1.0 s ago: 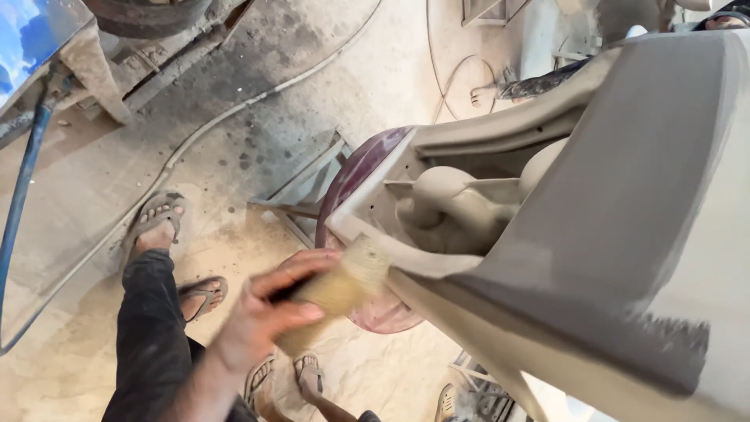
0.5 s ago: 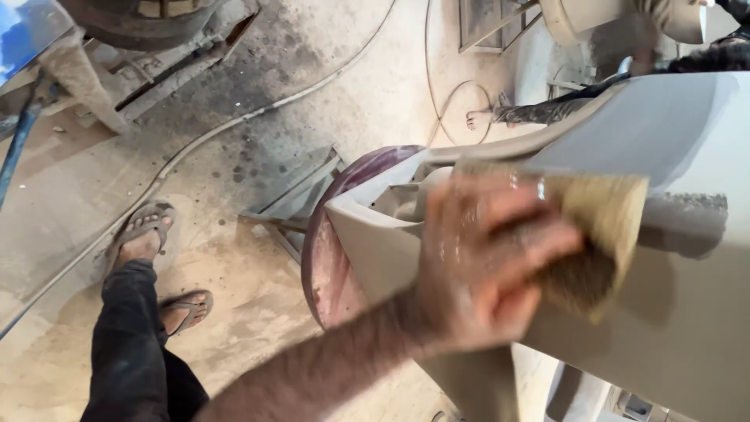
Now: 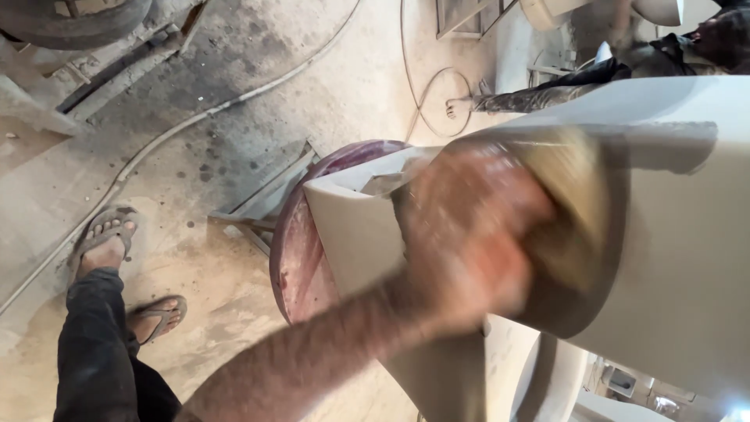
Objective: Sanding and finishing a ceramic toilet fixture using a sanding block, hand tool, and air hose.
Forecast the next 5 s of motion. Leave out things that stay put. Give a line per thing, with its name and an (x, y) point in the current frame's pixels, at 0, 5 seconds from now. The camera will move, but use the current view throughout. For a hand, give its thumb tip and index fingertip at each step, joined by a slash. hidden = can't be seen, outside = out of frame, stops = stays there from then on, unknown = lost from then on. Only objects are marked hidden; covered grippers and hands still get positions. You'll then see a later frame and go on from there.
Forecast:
yellow-brown sanding sponge: (560, 211) (406, 324)
left hand: (459, 203)/(481, 170) (374, 339)/(409, 319)

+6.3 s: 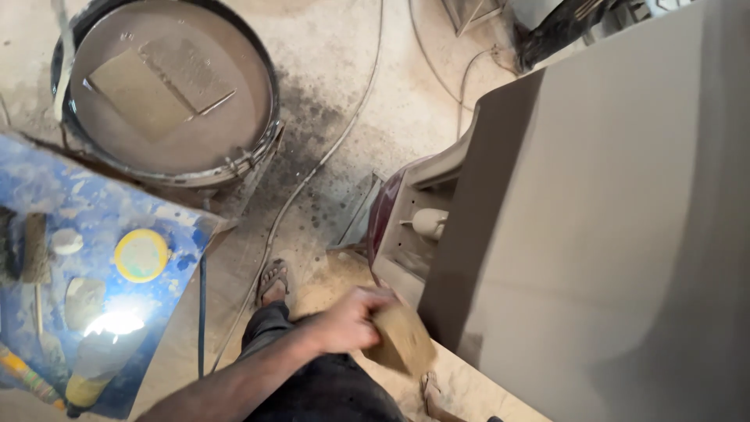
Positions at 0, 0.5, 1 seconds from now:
yellow-brown sanding sponge: (401, 340) (371, 187) (454, 259)
left hand: (380, 338)/(402, 316) (356, 205)/(355, 163) (413, 234)/(420, 215)

